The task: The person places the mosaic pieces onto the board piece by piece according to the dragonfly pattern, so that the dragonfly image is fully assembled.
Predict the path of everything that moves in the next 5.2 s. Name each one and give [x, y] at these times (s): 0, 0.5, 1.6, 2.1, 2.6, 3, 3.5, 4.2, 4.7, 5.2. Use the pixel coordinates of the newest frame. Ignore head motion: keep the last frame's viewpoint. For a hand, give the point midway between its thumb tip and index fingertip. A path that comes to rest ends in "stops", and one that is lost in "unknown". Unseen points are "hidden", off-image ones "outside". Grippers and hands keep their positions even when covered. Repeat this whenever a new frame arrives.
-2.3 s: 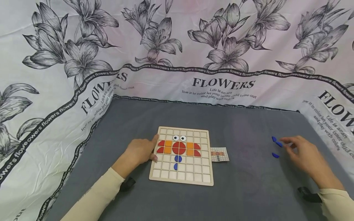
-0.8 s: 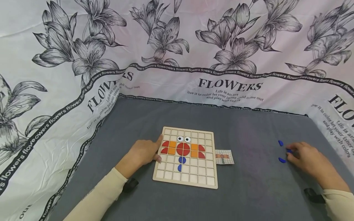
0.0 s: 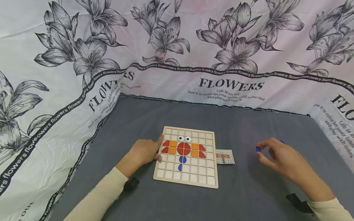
blue semicircle mosaic piece: [258, 149] [223, 163] [189, 168] [186, 167] stops
right hand: [259, 151] [224, 163] [190, 168] [186, 168] [187, 168] [187, 169] [188, 171] [193, 165] [214, 155] [248, 147]

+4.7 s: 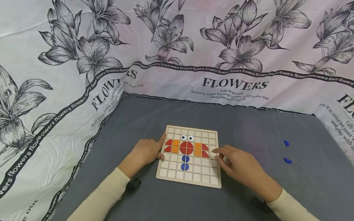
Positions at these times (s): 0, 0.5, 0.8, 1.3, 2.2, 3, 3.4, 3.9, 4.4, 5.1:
blue semicircle mosaic piece: [287, 143] [287, 143] [287, 143] [287, 143] [289, 147] [219, 159] [194, 175] hidden hidden hidden
right hand: [217, 155] [252, 147] [272, 142] [285, 142] [289, 147] [220, 159] [197, 174] [185, 176] stops

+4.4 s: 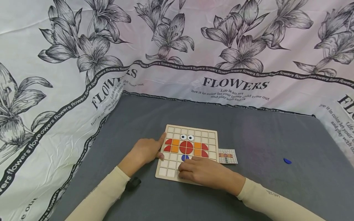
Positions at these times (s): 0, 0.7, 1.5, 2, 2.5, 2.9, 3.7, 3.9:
blue semicircle mosaic piece: [288, 161] [288, 161] [288, 161] [288, 161] [288, 161] [288, 160] [282, 157] [280, 156]
right hand: [186, 175] [186, 176] [205, 171] [249, 150] unknown

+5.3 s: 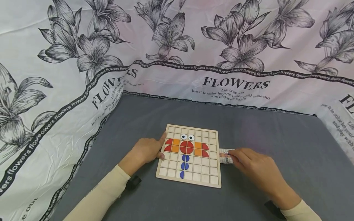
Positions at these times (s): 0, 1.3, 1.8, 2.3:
right hand: [234, 155] [195, 178] [191, 177] [191, 177]

